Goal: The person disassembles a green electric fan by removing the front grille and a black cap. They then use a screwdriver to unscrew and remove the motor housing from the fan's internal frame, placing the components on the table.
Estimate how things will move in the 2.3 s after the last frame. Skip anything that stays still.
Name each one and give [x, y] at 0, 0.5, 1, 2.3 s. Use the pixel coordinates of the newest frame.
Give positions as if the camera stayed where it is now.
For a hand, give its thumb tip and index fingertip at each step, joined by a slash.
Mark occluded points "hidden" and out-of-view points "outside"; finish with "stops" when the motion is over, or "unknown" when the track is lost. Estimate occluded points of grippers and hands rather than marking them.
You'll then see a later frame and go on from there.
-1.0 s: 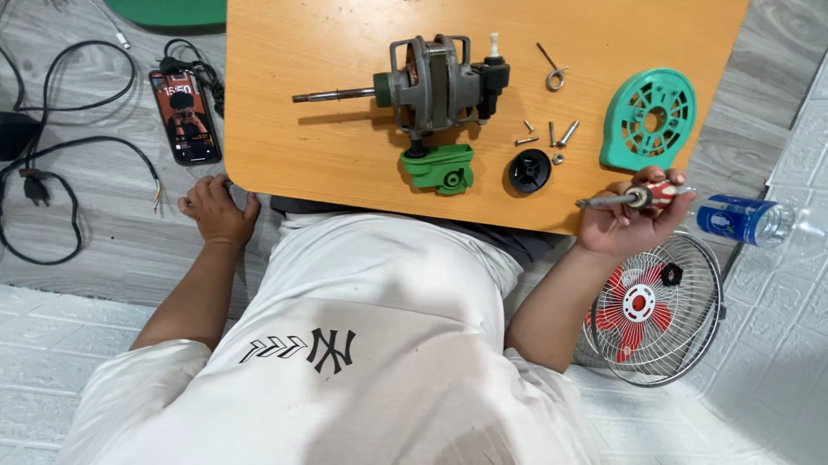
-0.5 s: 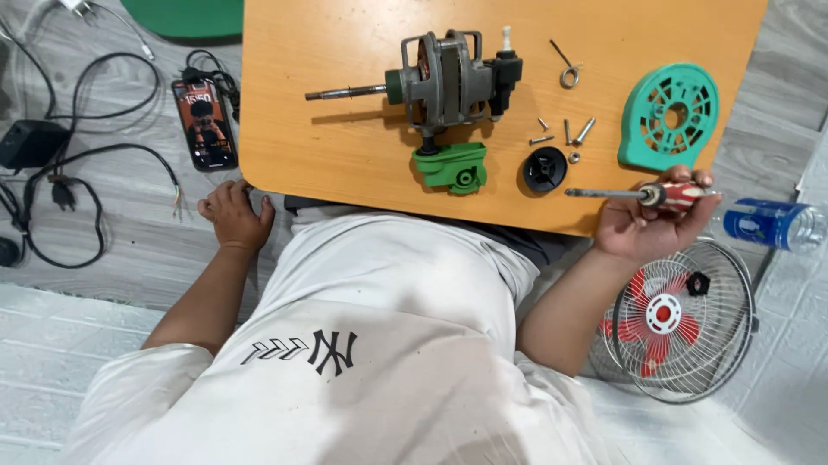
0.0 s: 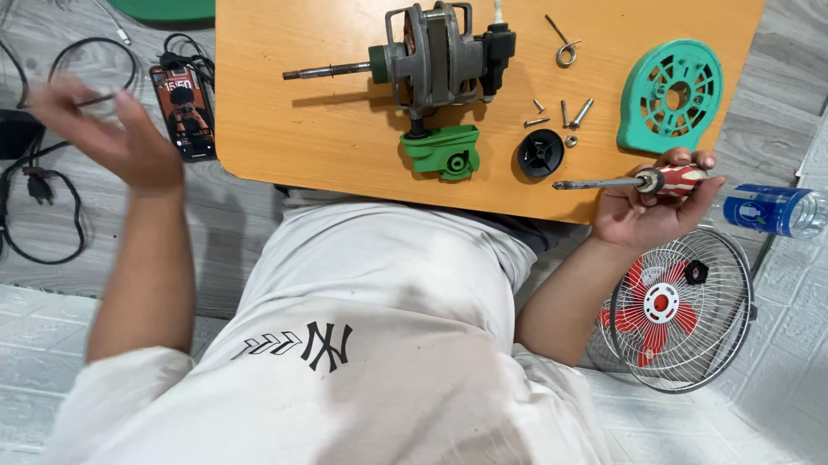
grey fan motor with green bracket: [436, 59] [444, 64] [417, 15] [419, 58]
left hand: [132, 98]/[104, 92] [442, 128]/outside [421, 56]/outside [423, 44]/[448, 12]

